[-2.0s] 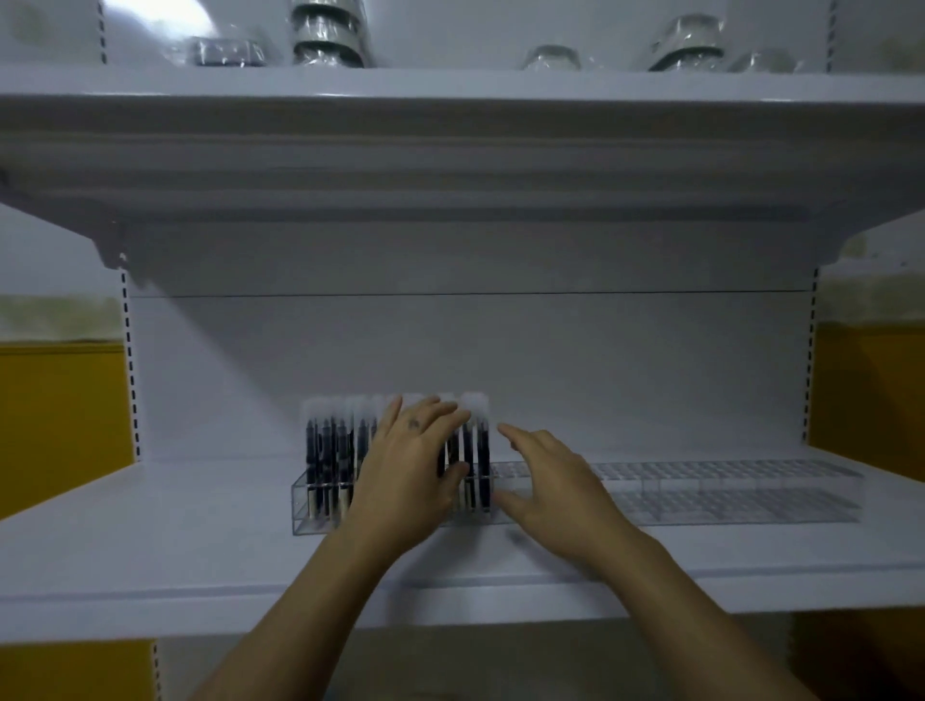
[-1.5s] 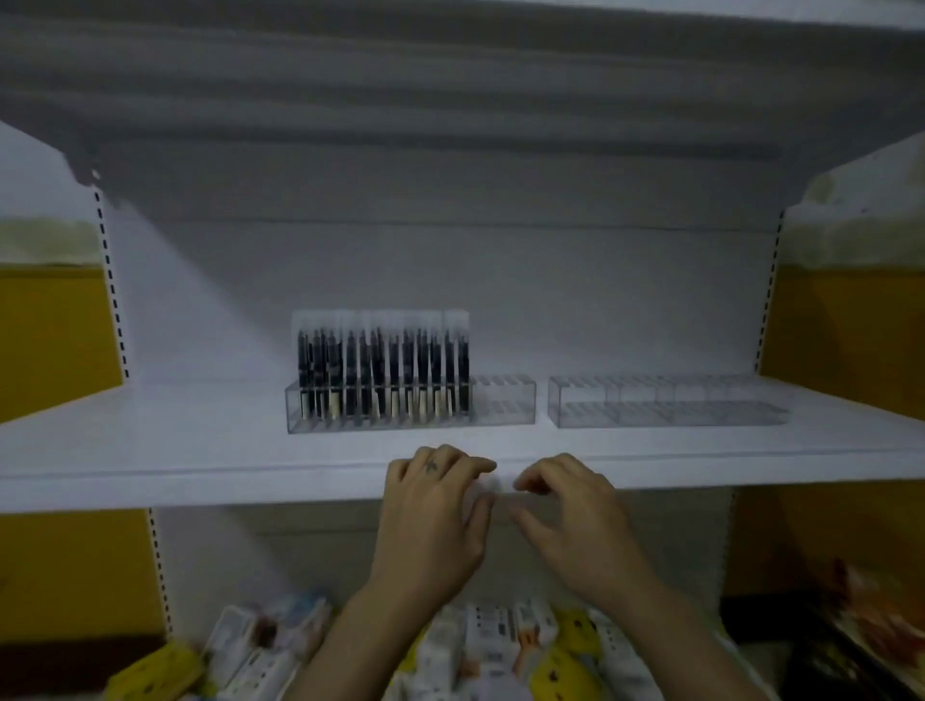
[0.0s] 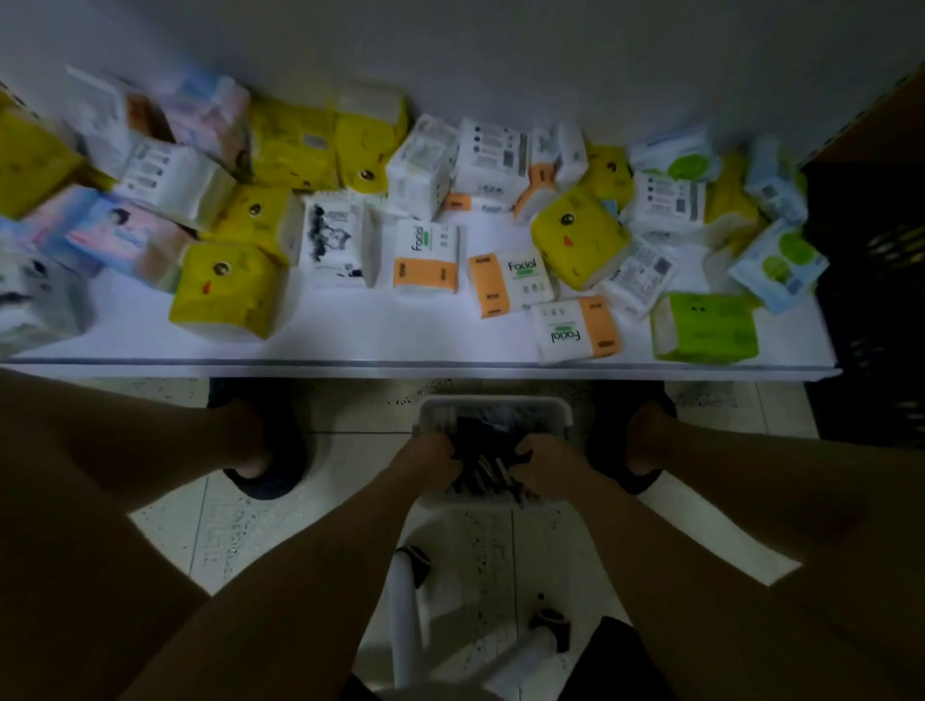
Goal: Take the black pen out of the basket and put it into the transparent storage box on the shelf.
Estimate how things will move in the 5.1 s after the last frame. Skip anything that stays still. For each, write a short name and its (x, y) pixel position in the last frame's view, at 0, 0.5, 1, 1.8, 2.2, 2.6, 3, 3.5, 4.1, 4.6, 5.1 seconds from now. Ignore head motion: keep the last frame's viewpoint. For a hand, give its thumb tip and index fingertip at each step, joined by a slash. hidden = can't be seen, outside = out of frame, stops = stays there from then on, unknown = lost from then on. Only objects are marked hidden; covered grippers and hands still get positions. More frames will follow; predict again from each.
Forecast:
black pen with clear cap: hidden hidden hidden (463, 430) (453, 390) (448, 297) (518, 48) hidden hidden hidden hidden
black pen with clear cap: hidden hidden hidden (505, 442) (522, 411) (526, 330) (597, 149) hidden hidden hidden hidden
left hand: (456, 460)/(450, 459) (483, 474)/(473, 465) (460, 471)/(456, 460) (449, 441)/(457, 448) (449, 411)/(459, 414) (443, 303)/(464, 324) outside/(567, 30) unknown
right hand: (515, 466)/(521, 464) (505, 479)/(515, 492) (495, 489)/(505, 478) (508, 442)/(525, 445) (541, 422)/(533, 444) (530, 376)/(520, 359) (604, 179)/(551, 193) unknown

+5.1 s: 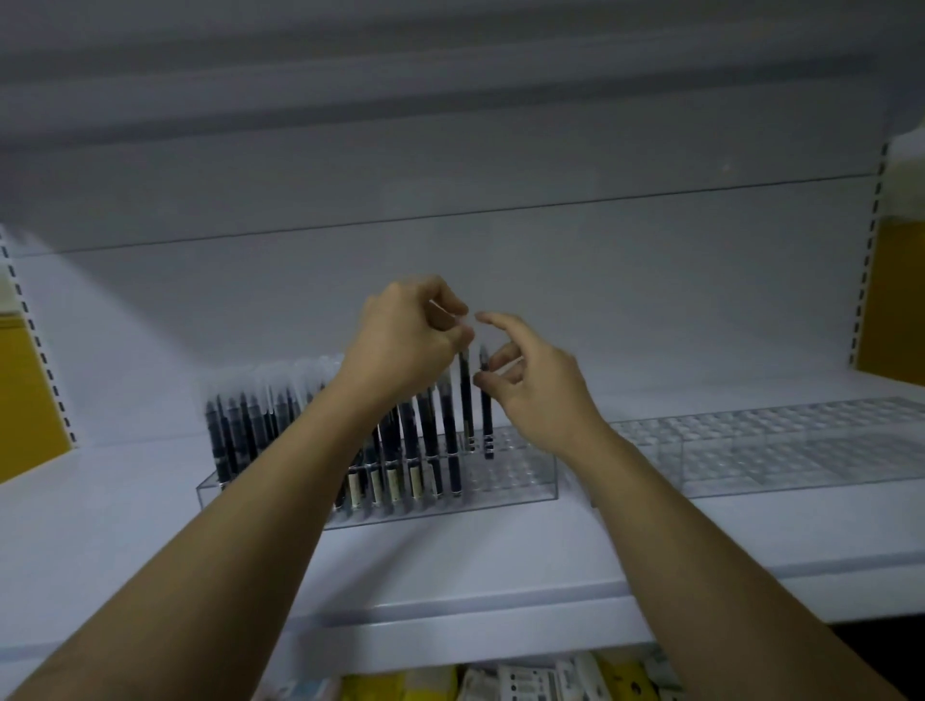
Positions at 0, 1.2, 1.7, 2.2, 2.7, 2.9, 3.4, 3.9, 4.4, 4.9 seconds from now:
black pen with clear cap: (465, 387) (463, 416) stops
black pen with clear cap: (486, 397) (480, 415) stops
left hand: (473, 320)/(465, 311) (461, 429)/(463, 376) outside outside outside outside outside outside outside outside
right hand: (477, 368)/(473, 310) (498, 457)/(493, 363) outside/(549, 700) outside outside outside outside outside outside outside

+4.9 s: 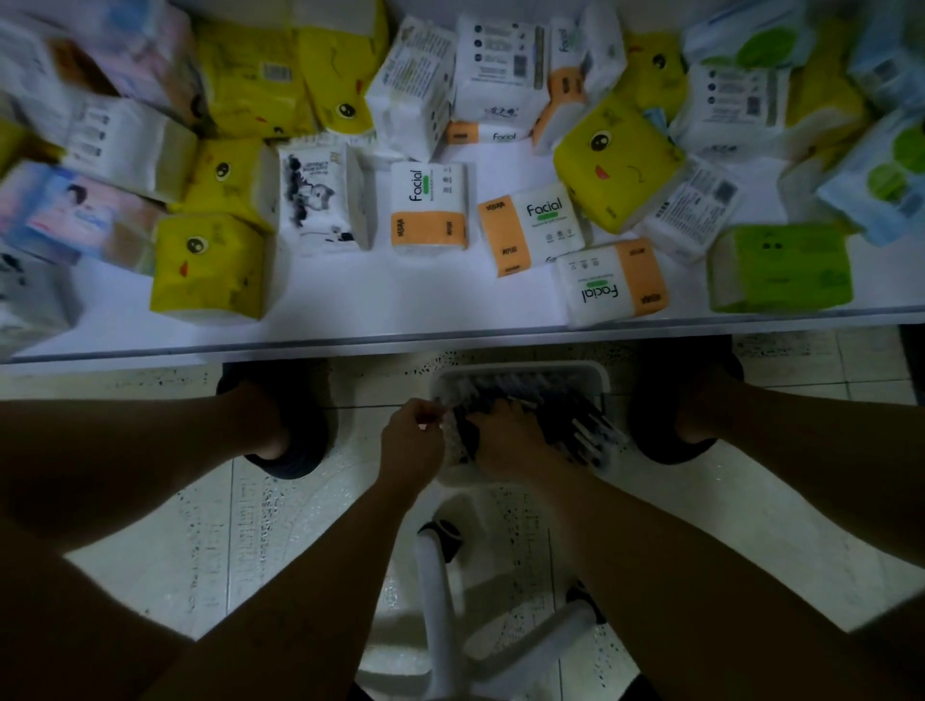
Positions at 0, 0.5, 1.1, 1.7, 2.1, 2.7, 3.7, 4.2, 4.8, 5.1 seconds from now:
black pen with clear cap: (439, 422) (438, 418) (442, 384) (467, 290) hidden hidden hidden hidden hidden hidden
black pen with clear cap: hidden hidden (522, 427) (581, 346) hidden hidden hidden hidden hidden hidden
left hand: (435, 421)/(443, 409) (431, 426)/(443, 422) (437, 404)/(448, 387) (473, 317)/(474, 350) unknown
right hand: (463, 441)/(468, 408) (469, 437)/(487, 400) (514, 415)/(500, 416) (541, 334)/(543, 360) unknown

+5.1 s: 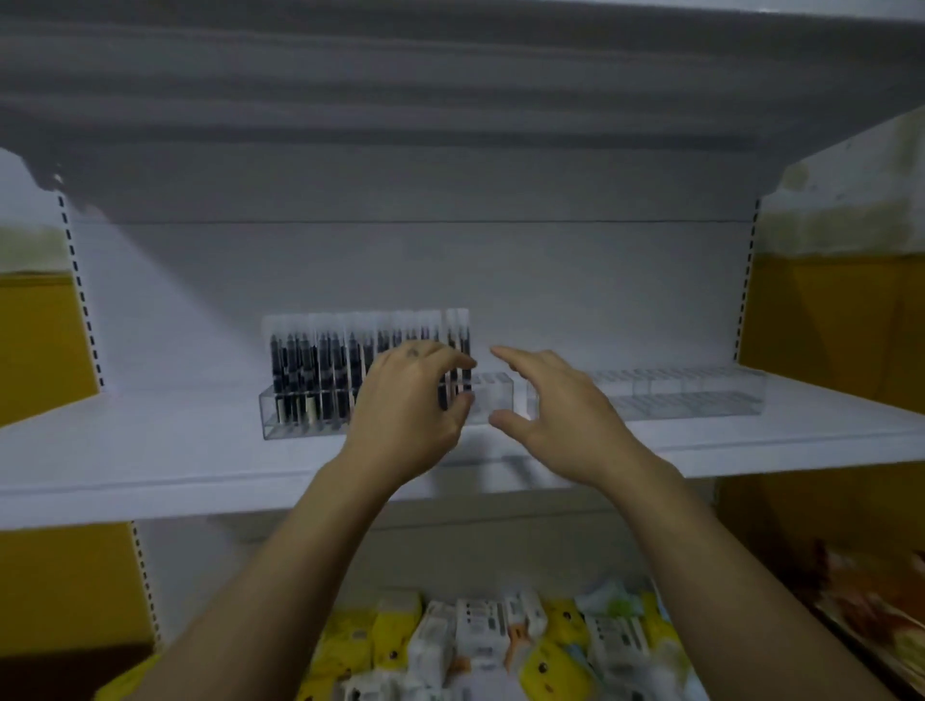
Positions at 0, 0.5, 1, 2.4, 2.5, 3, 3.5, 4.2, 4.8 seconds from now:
left hand: (473, 388)/(473, 358) (493, 623)/(487, 580) outside outside outside outside outside outside outside
right hand: (488, 406)/(492, 336) (512, 631)/(514, 574) outside outside outside outside outside outside (498, 700)/(481, 687)

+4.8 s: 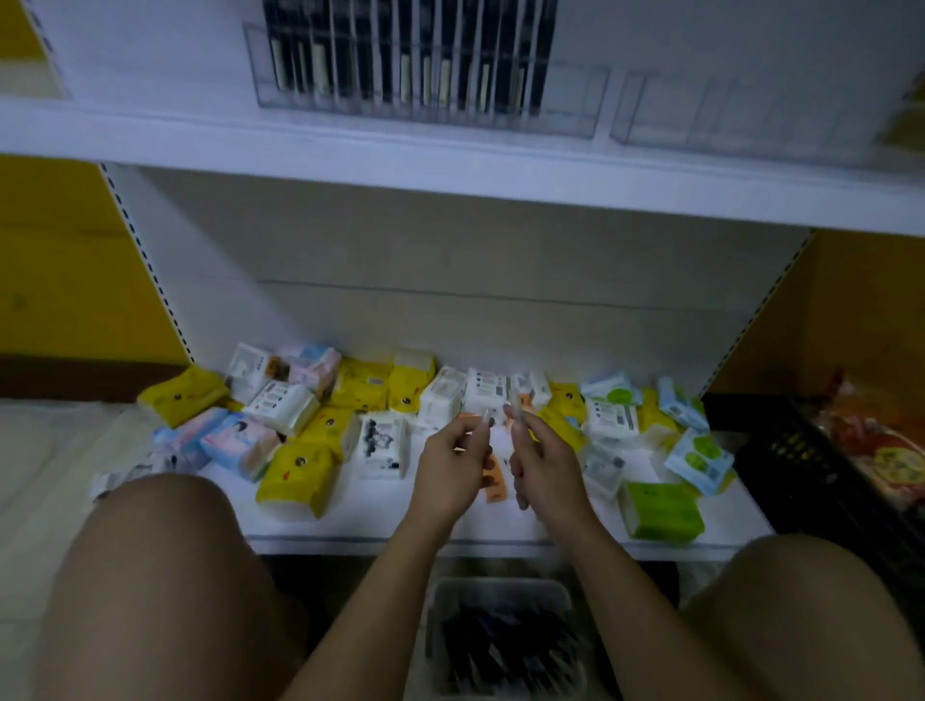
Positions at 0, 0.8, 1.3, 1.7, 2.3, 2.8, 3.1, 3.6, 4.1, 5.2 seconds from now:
black pen with clear cap: (477, 437) (549, 175) outside outside outside (535, 9) (535, 9) hidden hidden hidden
black pen with clear cap: (520, 445) (629, 175) outside outside (556, 13) (556, 13) (556, 13) (556, 13) (556, 13) hidden
left hand: (485, 419)/(495, 424) (574, 70)/(589, 5) outside outside outside outside outside outside (559, 302)/(556, 266) (503, 601)/(500, 603)
right hand: (514, 420)/(499, 408) (631, 85)/(635, 20) outside outside outside outside (567, 9)/outside (620, 15)/outside (573, 330)/(585, 263) (545, 595)/(545, 602)

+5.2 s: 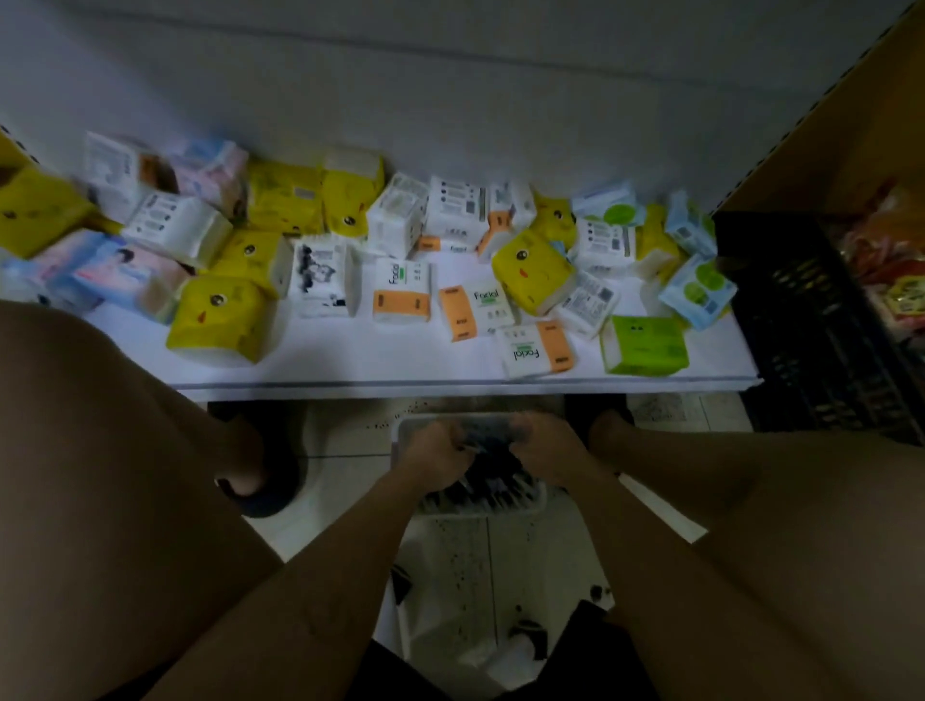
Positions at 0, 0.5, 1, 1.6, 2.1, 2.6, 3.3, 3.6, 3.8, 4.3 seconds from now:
black pen with clear cap: hidden hidden hidden hidden (445, 423) (449, 277) outside hidden hidden hidden
black pen with clear cap: hidden hidden hidden hidden (527, 435) (521, 311) hidden hidden hidden hidden
left hand: (469, 451)/(465, 451) (462, 495)/(457, 503) (466, 505)/(455, 503) (451, 493)/(441, 498) (439, 435)/(450, 431) (471, 261)/(483, 247) unknown
right hand: (514, 443)/(514, 448) (549, 467)/(550, 468) (528, 478)/(536, 483) (516, 466)/(534, 469) (525, 458)/(517, 461) (528, 307)/(499, 313) unknown

